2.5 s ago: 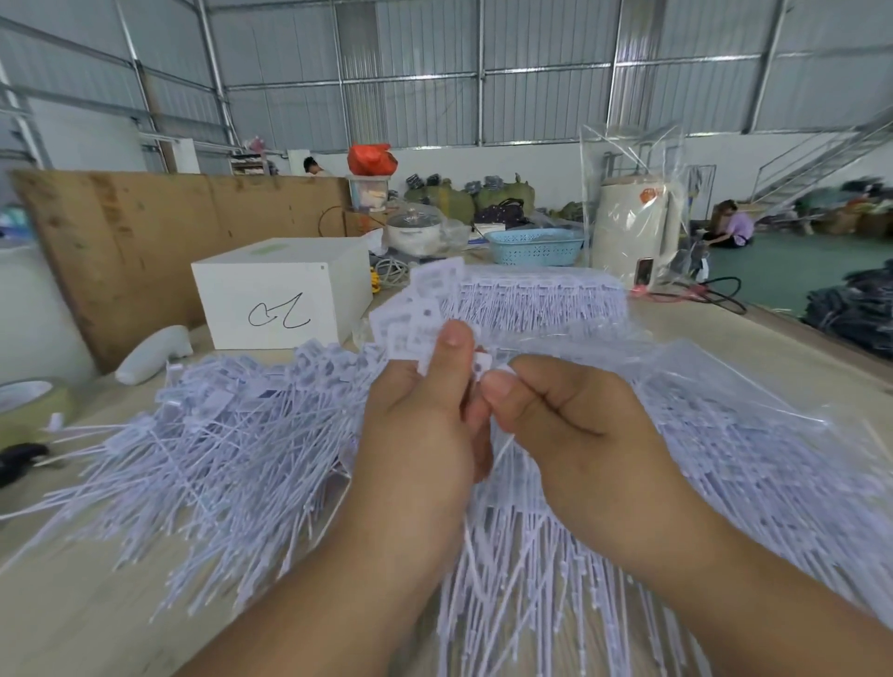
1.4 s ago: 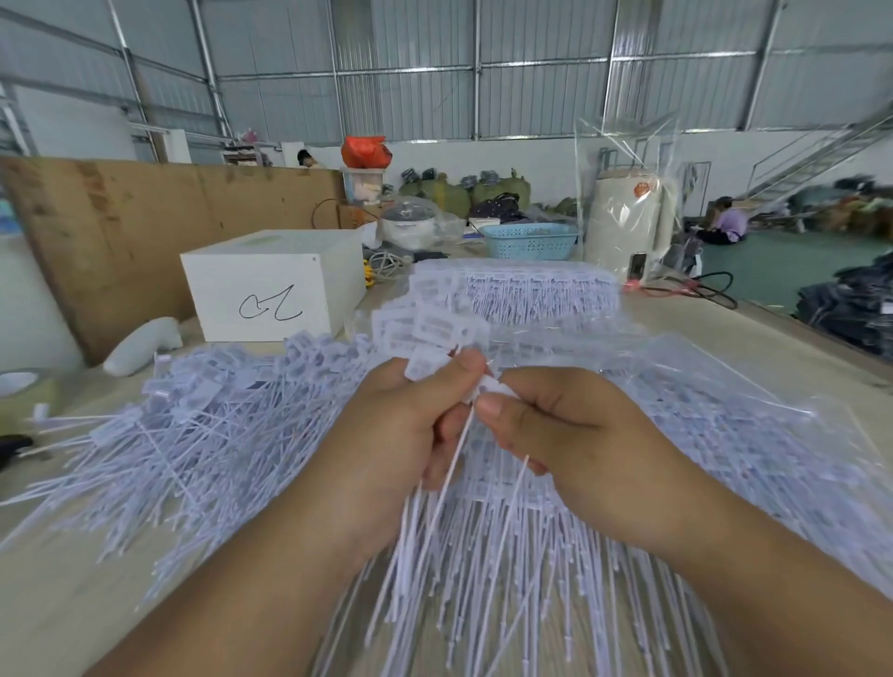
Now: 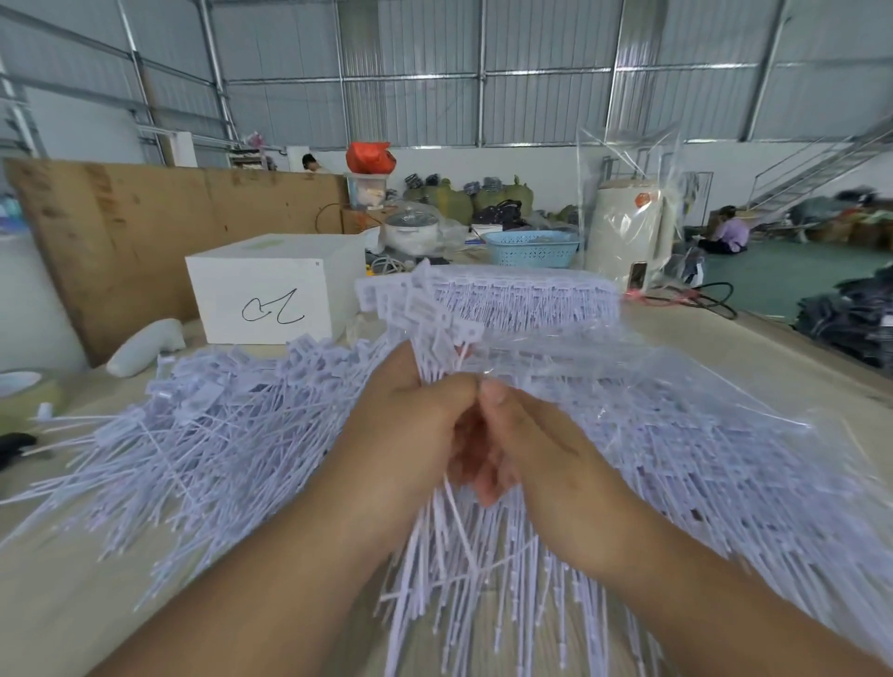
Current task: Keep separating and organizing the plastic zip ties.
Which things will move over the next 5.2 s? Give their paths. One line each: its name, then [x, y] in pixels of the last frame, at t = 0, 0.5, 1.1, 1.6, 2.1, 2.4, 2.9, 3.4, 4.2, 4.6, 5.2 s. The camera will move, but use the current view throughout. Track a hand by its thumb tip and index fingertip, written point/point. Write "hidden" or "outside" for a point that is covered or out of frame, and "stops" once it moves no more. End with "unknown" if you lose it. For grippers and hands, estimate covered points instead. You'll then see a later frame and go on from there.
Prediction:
bunch of white zip ties: [435, 377] [481, 349] [489, 382] [499, 393] [447, 390] [480, 362] [380, 386] [428, 396] [422, 387] hidden hidden
clear plastic bag: [642, 391] [642, 391] [642, 391] [642, 391] [642, 391] [642, 391] [642, 391] [625, 396] [642, 388] [624, 397] [632, 398]
left hand: [491, 384]/[477, 403] [517, 333]/[519, 343] [444, 307]/[404, 253] [479, 316]/[495, 306] [467, 351]/[387, 280] [518, 369]/[514, 384] [366, 375]/[350, 397] [444, 417]/[401, 323] [426, 398]/[396, 312] [415, 408]/[445, 388] [495, 449]/[521, 397]

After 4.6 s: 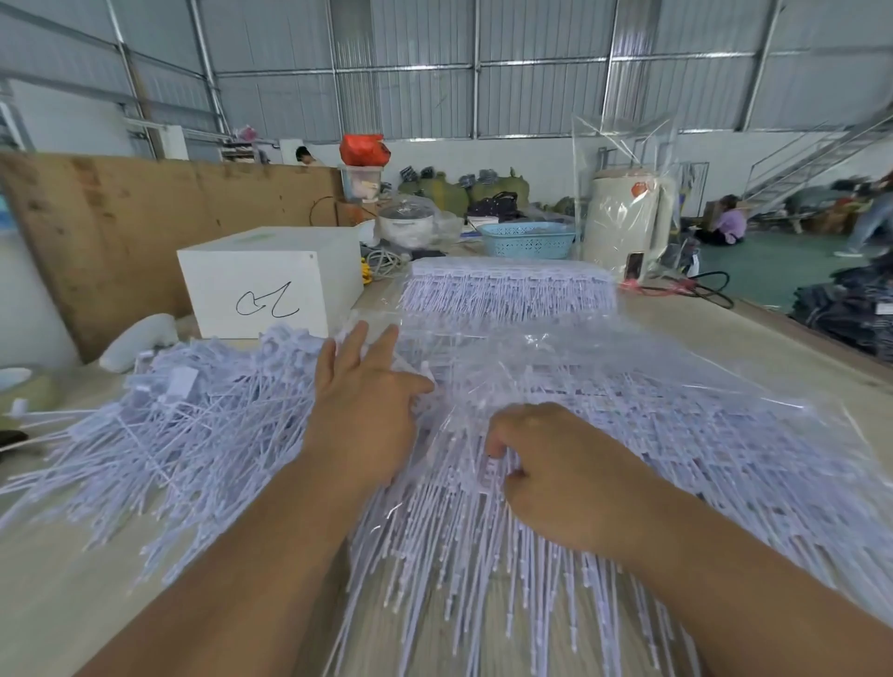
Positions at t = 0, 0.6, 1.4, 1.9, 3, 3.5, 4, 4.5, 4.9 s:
set of white tagged zip ties: hidden hidden hidden [501, 430] [541, 381] [566, 347] [507, 326] [516, 346] [496, 359]
clear plastic bag: [621, 384] [629, 385] [625, 375] [634, 366] [672, 350] [680, 359] stops
left hand: [412, 399]/[441, 379] [492, 439]/[518, 385] [456, 414]/[475, 430] [460, 402]/[460, 379] [500, 349]/[490, 356] [480, 330]/[459, 337] [325, 259]/[331, 278] [376, 283]/[367, 309] [418, 297]/[416, 315]
right hand: [508, 462]/[477, 444] [489, 446]/[486, 402] [488, 419]/[493, 385] [534, 426]/[523, 390] [514, 392]/[582, 417] [534, 356]/[602, 377] [541, 336]/[546, 310] [531, 348]/[546, 338] [517, 351]/[543, 377]

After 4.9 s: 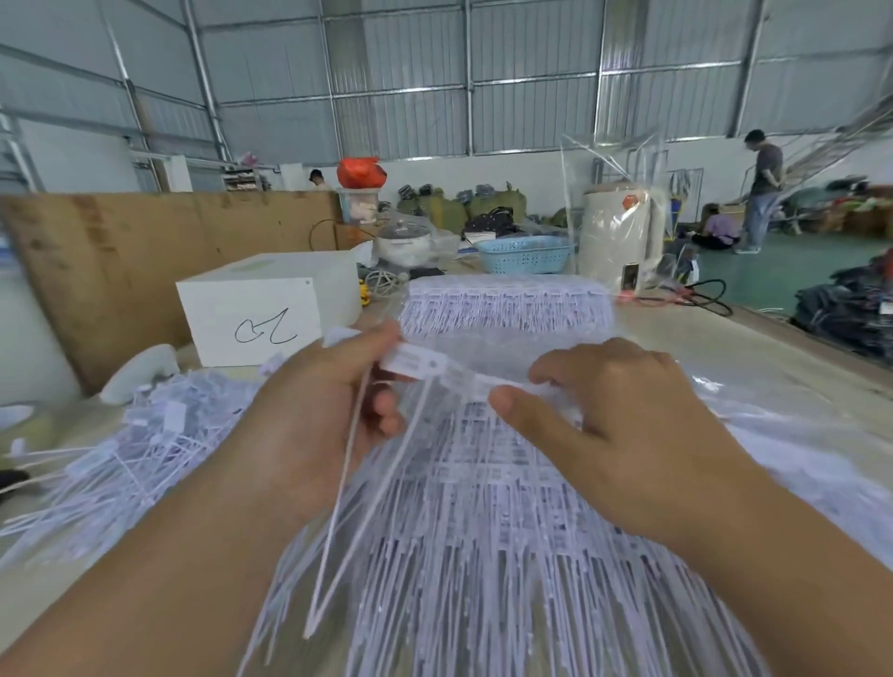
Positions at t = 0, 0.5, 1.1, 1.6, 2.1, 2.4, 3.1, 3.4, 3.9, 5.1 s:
set of white tagged zip ties: [481, 388] [499, 447] [604, 341] [511, 403] [499, 409] [489, 403] [565, 342] [501, 426] [476, 415] [498, 426]
left hand: [403, 328]/[402, 346] [462, 439]/[440, 483] [440, 311]/[446, 350] [500, 359]/[523, 397] [507, 356]/[503, 396] [481, 365]/[485, 401] [411, 343]/[431, 368] [510, 378]/[514, 404] [481, 382]/[492, 402] [503, 373]/[537, 415]
right hand: [498, 383]/[531, 403] [450, 455]/[478, 469] [575, 304]/[590, 377] [497, 385]/[495, 394] [502, 380]/[523, 426] [487, 407]/[502, 448] [552, 338]/[575, 398] [470, 437]/[469, 365] [490, 416]/[528, 459] [468, 426]/[471, 346]

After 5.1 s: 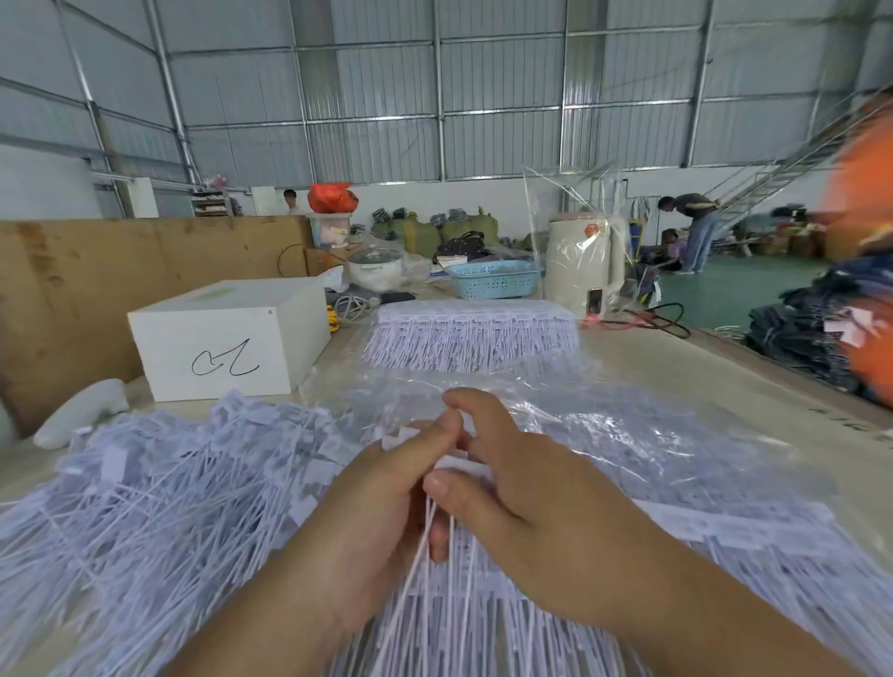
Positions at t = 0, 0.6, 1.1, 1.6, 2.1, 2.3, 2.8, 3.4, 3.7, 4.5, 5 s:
set of white tagged zip ties: [458, 469] [458, 468] [445, 448] [453, 469] [452, 477] [434, 456] [441, 459] [430, 449] [441, 485] [440, 476] [433, 461]
left hand: [461, 414]/[499, 454] [469, 450]/[463, 469] [455, 415]/[430, 446] [483, 425]/[479, 465] [464, 440]/[478, 464] [439, 410]/[440, 425] [455, 420]/[451, 435] [439, 407]/[428, 436] [445, 406]/[480, 457] [476, 445]/[477, 448] [474, 453]/[475, 446]
right hand: [426, 472]/[429, 386] [441, 483]/[457, 496] [434, 445]/[455, 485] [419, 478]/[429, 374] [429, 492]/[440, 394] [442, 463]/[500, 495] [445, 445]/[504, 485] [450, 414]/[464, 440] [441, 436]/[436, 399] [487, 409]/[442, 442] [443, 485]/[437, 533]

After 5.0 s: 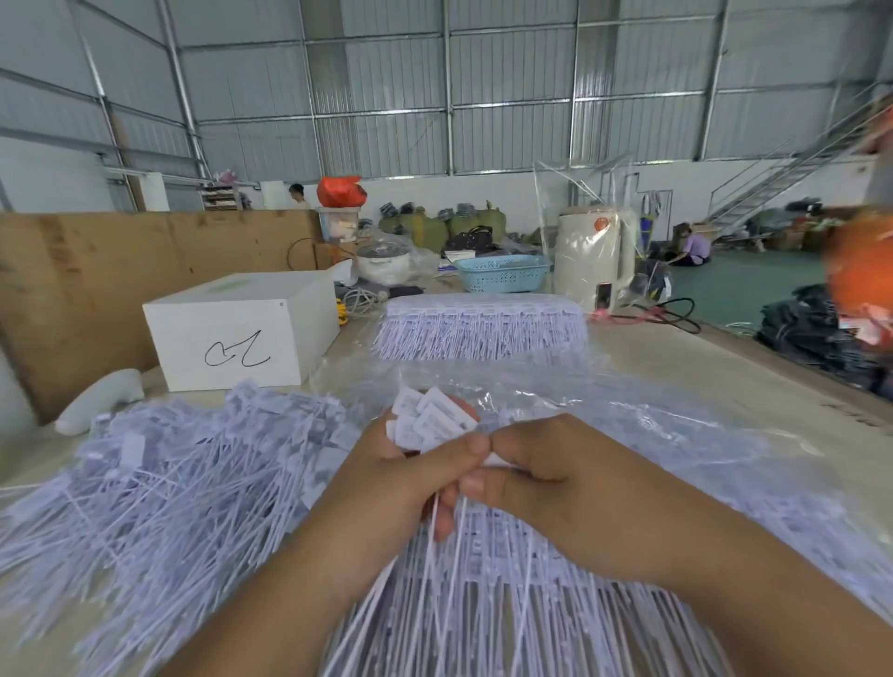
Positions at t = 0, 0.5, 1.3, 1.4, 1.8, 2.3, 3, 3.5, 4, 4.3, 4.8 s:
set of white tagged zip ties: [444, 447] [416, 437] [450, 459] [449, 460] [433, 441] [436, 463] [430, 435] [427, 446] [432, 450] [433, 460] [417, 441]
left hand: [484, 440]/[484, 433] [445, 399]/[437, 432] [493, 455]/[489, 476] [487, 453]/[481, 479] [444, 412]/[445, 434] [466, 413]/[473, 435] [455, 391]/[440, 399] [440, 376]/[435, 418] [445, 374]/[463, 379] [478, 407]/[489, 411] [451, 410]/[428, 382]
right hand: [454, 471]/[447, 517] [506, 379]/[546, 432] [453, 487]/[445, 412] [454, 487]/[449, 411] [466, 430]/[505, 460] [445, 452]/[478, 481] [455, 423]/[474, 460] [463, 401]/[468, 457] [443, 429]/[441, 379] [433, 456]/[445, 378] [446, 447]/[479, 499]

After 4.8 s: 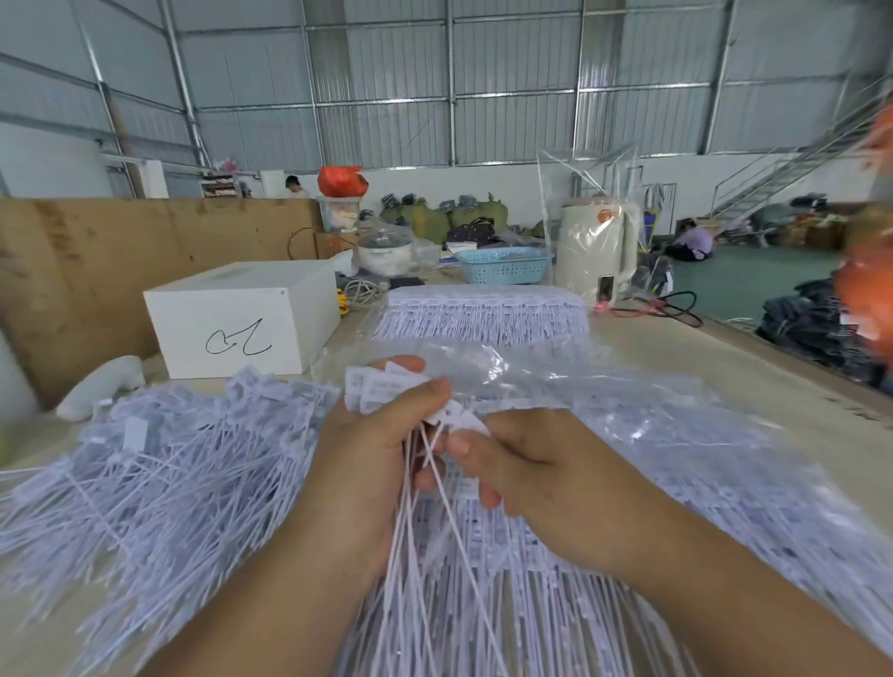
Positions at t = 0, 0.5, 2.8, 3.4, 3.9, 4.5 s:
set of white tagged zip ties: [421, 426] [401, 424] [422, 431] [421, 408] [450, 425] [226, 300]
left hand: [456, 394]/[432, 368] [432, 378]/[409, 360] [461, 378]/[464, 379] [459, 362]/[436, 292] [462, 364]/[469, 318] [292, 286]/[309, 334]
right hand: [450, 431]/[482, 484] [468, 397]/[483, 452] [426, 465]/[438, 384] [402, 496]/[407, 522] [438, 464]/[450, 495] [445, 462]/[441, 440]

